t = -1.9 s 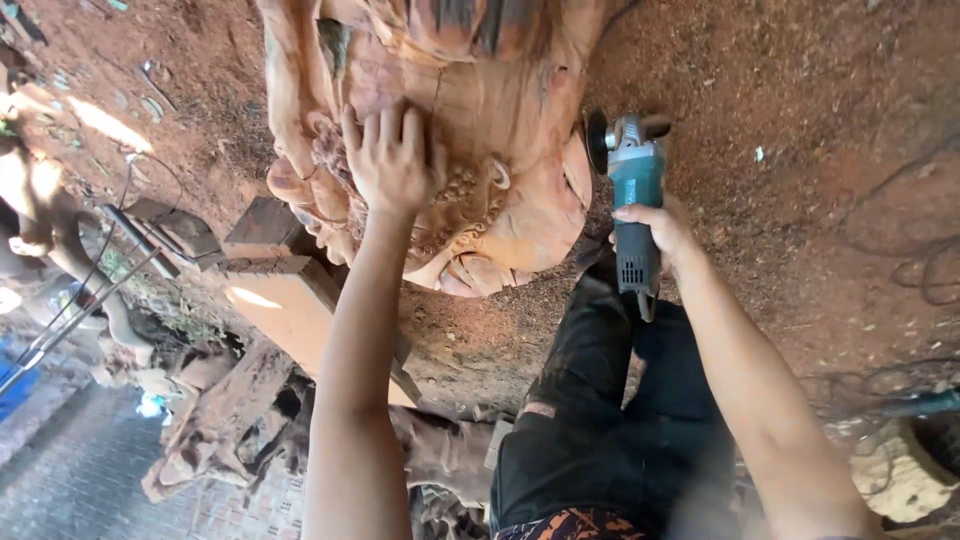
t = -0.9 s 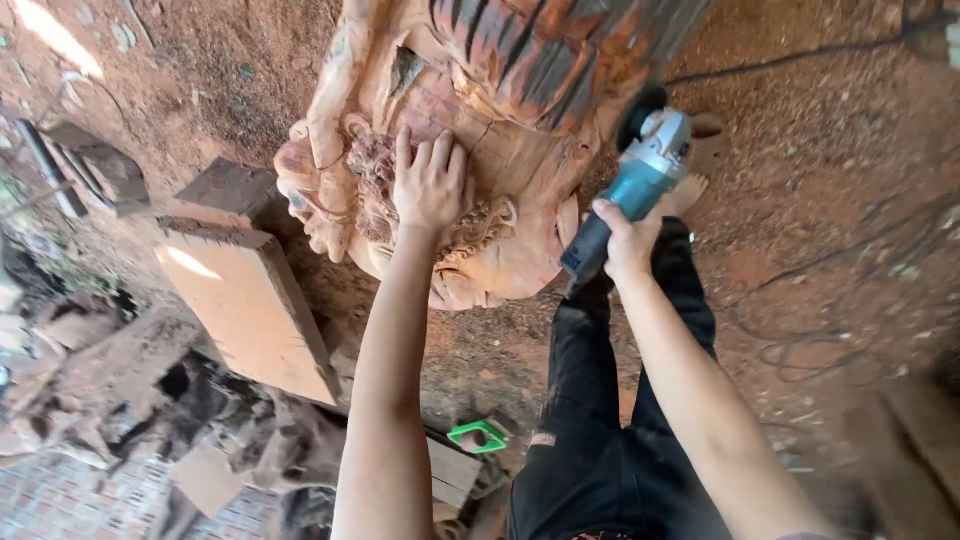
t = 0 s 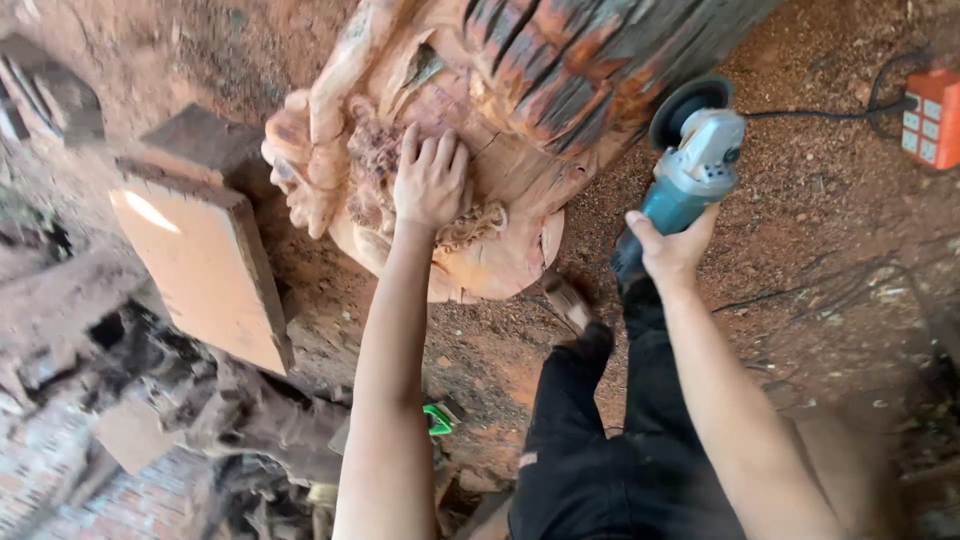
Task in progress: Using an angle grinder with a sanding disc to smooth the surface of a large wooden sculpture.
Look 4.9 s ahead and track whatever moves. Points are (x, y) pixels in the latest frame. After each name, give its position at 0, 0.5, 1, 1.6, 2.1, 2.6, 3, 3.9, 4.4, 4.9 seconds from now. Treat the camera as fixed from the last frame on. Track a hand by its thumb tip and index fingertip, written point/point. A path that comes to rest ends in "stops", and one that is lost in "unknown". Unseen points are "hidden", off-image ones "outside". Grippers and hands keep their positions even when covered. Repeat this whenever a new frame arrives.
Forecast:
teal angle grinder with sanding disc: (677, 195) (712, 265) (559, 289) (454, 142) (455, 145) (451, 137) (469, 144) (467, 151) (471, 150) (450, 142)
left hand: (466, 168)/(459, 144) (474, 189)/(469, 155) (581, 377)/(536, 303) (456, 162)/(482, 166) (464, 160)/(485, 166) (454, 152)/(475, 153) (473, 160)/(487, 157) (474, 171)/(486, 162) (479, 172)/(491, 164) (459, 163)/(477, 160)
right hand: (627, 209)/(683, 179) (663, 278)/(706, 255) (546, 317)/(580, 257) (417, 184)/(473, 139) (425, 178)/(476, 138) (434, 169)/(483, 135) (446, 173)/(494, 142) (442, 178)/(485, 147) (443, 179)/(487, 146) (414, 163)/(470, 147)

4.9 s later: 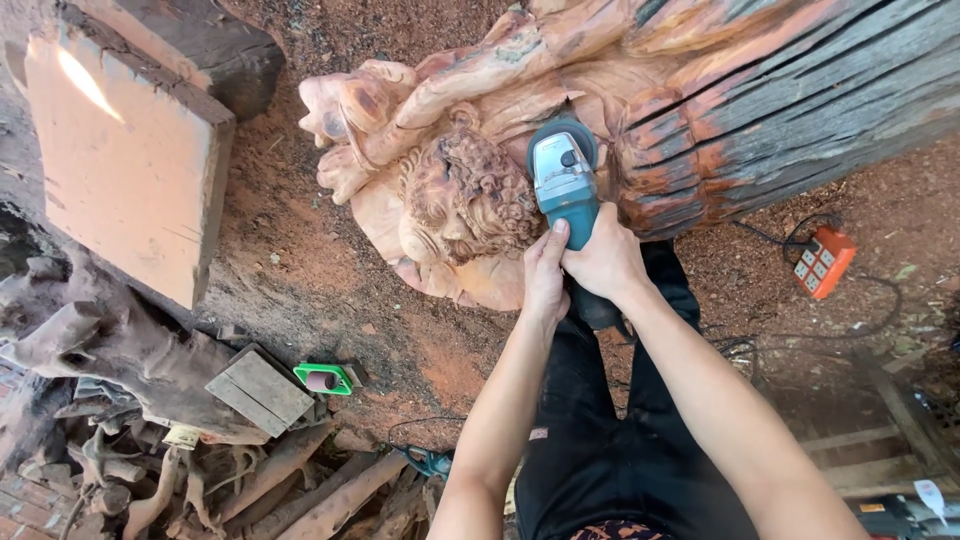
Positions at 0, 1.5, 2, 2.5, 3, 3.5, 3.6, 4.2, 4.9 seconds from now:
teal angle grinder with sanding disc: (570, 208) (571, 207) (579, 212) (578, 215) (574, 228) (579, 240) (585, 241) (587, 255) (591, 254)
left hand: (563, 224)/(574, 223) (570, 216)/(581, 219) (577, 226)/(584, 224) (571, 231)/(580, 223) (571, 243)/(579, 236) (574, 249)/(583, 246) (579, 252)/(585, 246) (593, 264)/(592, 248) (598, 267)/(600, 247)
right hand: (554, 228)/(590, 223) (558, 219)/(595, 216) (567, 234)/(602, 222) (564, 244)/(598, 224) (566, 253)/(598, 236) (572, 258)/(603, 241) (575, 260)/(608, 243) (586, 267)/(616, 249) (590, 273)/(621, 250)

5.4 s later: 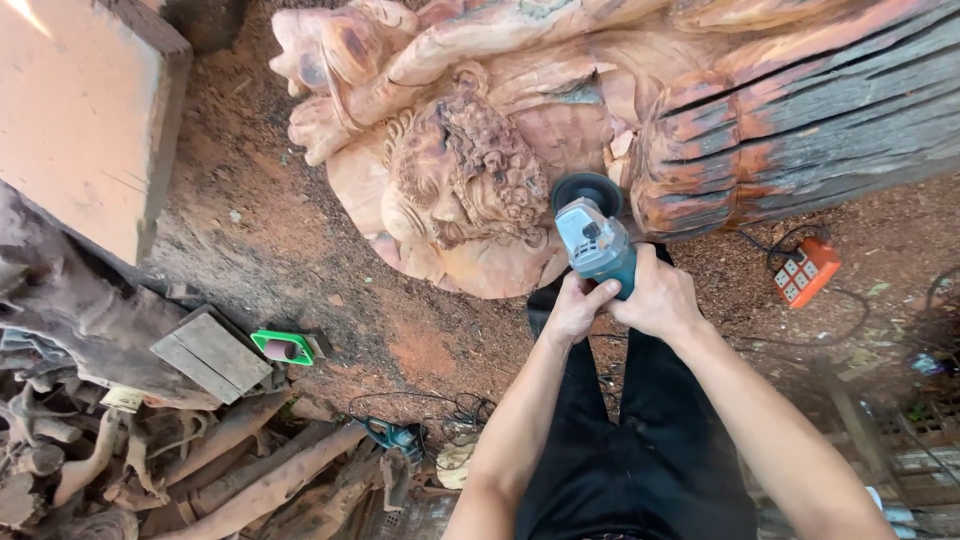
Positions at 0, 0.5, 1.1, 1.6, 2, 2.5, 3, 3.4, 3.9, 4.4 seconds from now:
teal angle grinder with sanding disc: (605, 261) (612, 261) (613, 310) (605, 258) (599, 241) (596, 203) (595, 212) (595, 206) (594, 230) (596, 225)
left hand: (616, 278)/(616, 258) (625, 276)/(625, 256) (629, 338)/(623, 314) (617, 288)/(596, 273) (611, 268)/(594, 254) (610, 221)/(594, 214) (608, 223)/(594, 229) (606, 217)/(596, 222) (607, 244)/(598, 243) (612, 243)/(600, 238)
right hand: (610, 286)/(637, 255) (623, 287)/(643, 247) (620, 339)/(639, 306) (585, 283)/(617, 258) (583, 271)/(611, 248) (582, 222)/(605, 218) (583, 231)/(604, 227) (586, 230)/(605, 226) (590, 253)/(608, 245) (589, 249)/(606, 239)

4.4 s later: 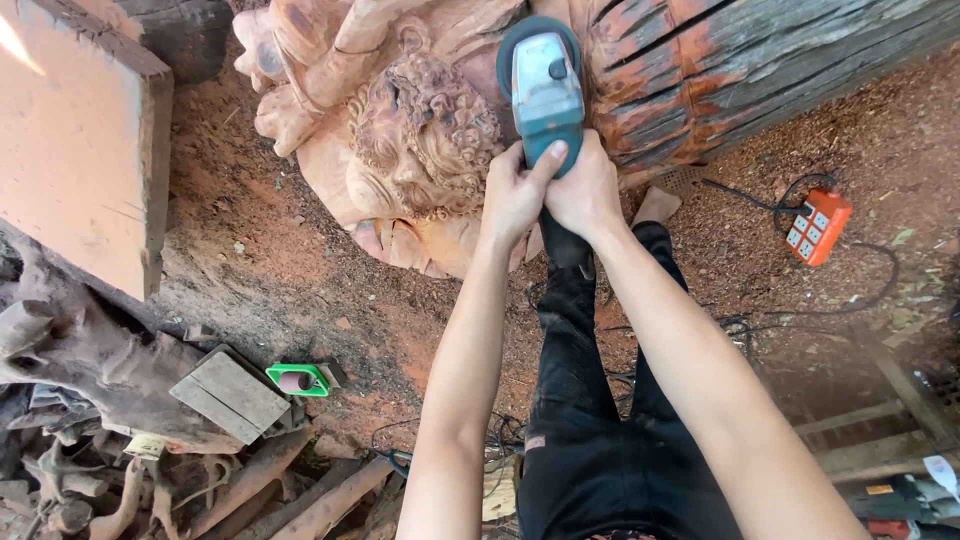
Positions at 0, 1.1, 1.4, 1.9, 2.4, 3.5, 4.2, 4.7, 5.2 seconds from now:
teal angle grinder with sanding disc: (549, 135) (542, 132) (544, 117) (551, 154) (563, 184) (577, 196) (599, 244) (585, 207) (585, 202)
left hand: (567, 148)/(559, 154) (561, 136)/(554, 150) (560, 128)/(551, 137) (560, 169)/(554, 176) (575, 200)/(566, 190) (590, 214)/(571, 206) (613, 261)/(598, 248) (596, 232)/(579, 216) (597, 227)/(583, 211)
right hand: (544, 157)/(564, 153) (523, 150)/(548, 148) (521, 144)/(546, 141) (544, 170)/(565, 162) (559, 201)/(578, 193) (575, 204)/(585, 187) (604, 266)/(615, 240) (576, 230)/(597, 208) (577, 228)/(605, 207)

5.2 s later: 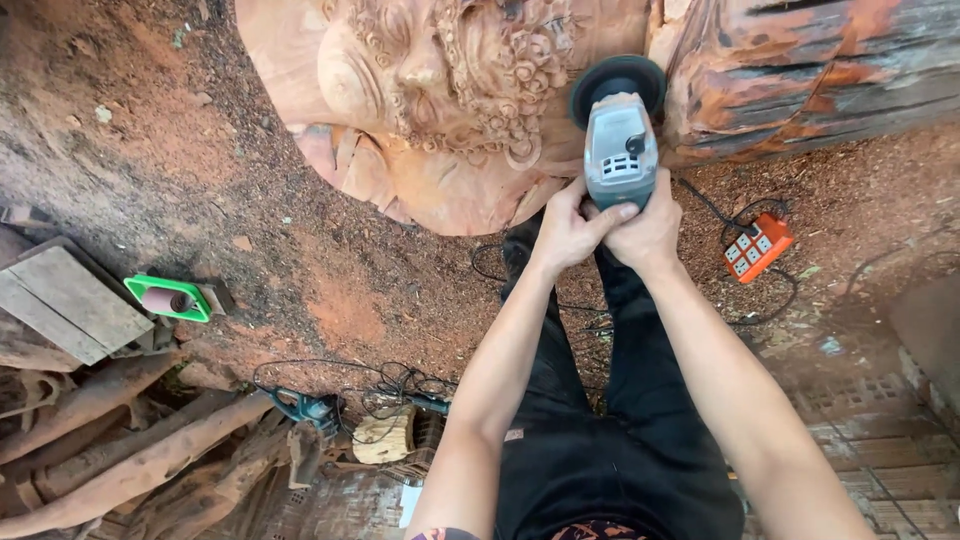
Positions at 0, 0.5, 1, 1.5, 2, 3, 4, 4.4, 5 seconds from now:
teal angle grinder with sanding disc: (621, 177) (628, 138) (635, 140) (624, 181) (625, 185) (612, 226) (597, 175) (593, 181) (624, 133)
left hand: (632, 211)/(615, 186) (644, 176)/(619, 158) (653, 170)/(629, 163) (637, 206)/(629, 186) (641, 211)/(629, 193) (631, 249)/(612, 230) (608, 203)/(601, 178) (601, 205)/(595, 184) (637, 153)/(633, 146)
right hand: (602, 206)/(640, 188) (597, 171)/(640, 154) (620, 168)/(647, 159) (619, 210)/(650, 189) (626, 215)/(654, 191) (624, 248)/(638, 224) (588, 212)/(622, 183) (571, 211)/(611, 188) (606, 174)/(646, 142)

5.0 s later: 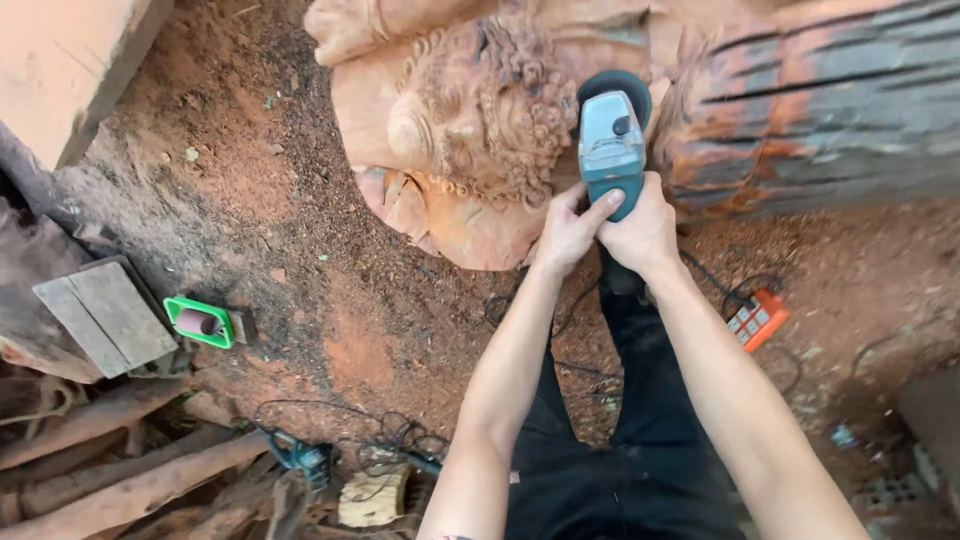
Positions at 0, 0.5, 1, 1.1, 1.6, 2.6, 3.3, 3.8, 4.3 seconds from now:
teal angle grinder with sanding disc: (614, 179) (619, 133) (619, 119) (621, 106) (609, 50) (617, 2) outside outside outside
left hand: (623, 193)/(621, 190) (621, 153)/(625, 149) (631, 126)/(635, 135) (633, 118)/(639, 127) (620, 58)/(634, 81) outside/(636, 30) outside/(607, 17) outside/(647, 19) outside/(641, 25)
right hand: (598, 206)/(631, 188) (594, 144)/(636, 145) (588, 120)/(633, 127) (589, 115)/(637, 122) (572, 53)/(625, 62) (597, 36)/(625, 17) (595, 38)/(612, 16) (646, 41)/(665, 22) (633, 26)/(661, 9)

